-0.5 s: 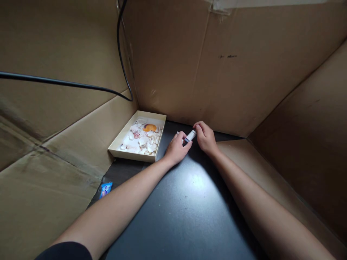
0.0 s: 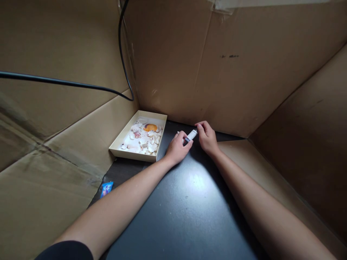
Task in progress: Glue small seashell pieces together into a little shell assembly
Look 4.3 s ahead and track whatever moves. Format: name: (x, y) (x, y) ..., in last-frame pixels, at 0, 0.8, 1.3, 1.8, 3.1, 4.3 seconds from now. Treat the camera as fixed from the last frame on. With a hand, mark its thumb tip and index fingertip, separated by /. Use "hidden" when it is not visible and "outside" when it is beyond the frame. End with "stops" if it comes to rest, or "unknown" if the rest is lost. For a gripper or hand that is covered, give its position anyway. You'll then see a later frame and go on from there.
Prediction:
left hand: (191, 142)/(187, 141) (190, 143)/(186, 141) (189, 136)/(188, 142) (183, 130)/(185, 139) (193, 141)/(186, 140) (190, 142)/(184, 139)
right hand: (199, 124)/(195, 127) (199, 122)/(196, 126) (201, 120)/(199, 128) (201, 120)/(201, 130) (200, 123)/(194, 119) (197, 123)/(195, 125)

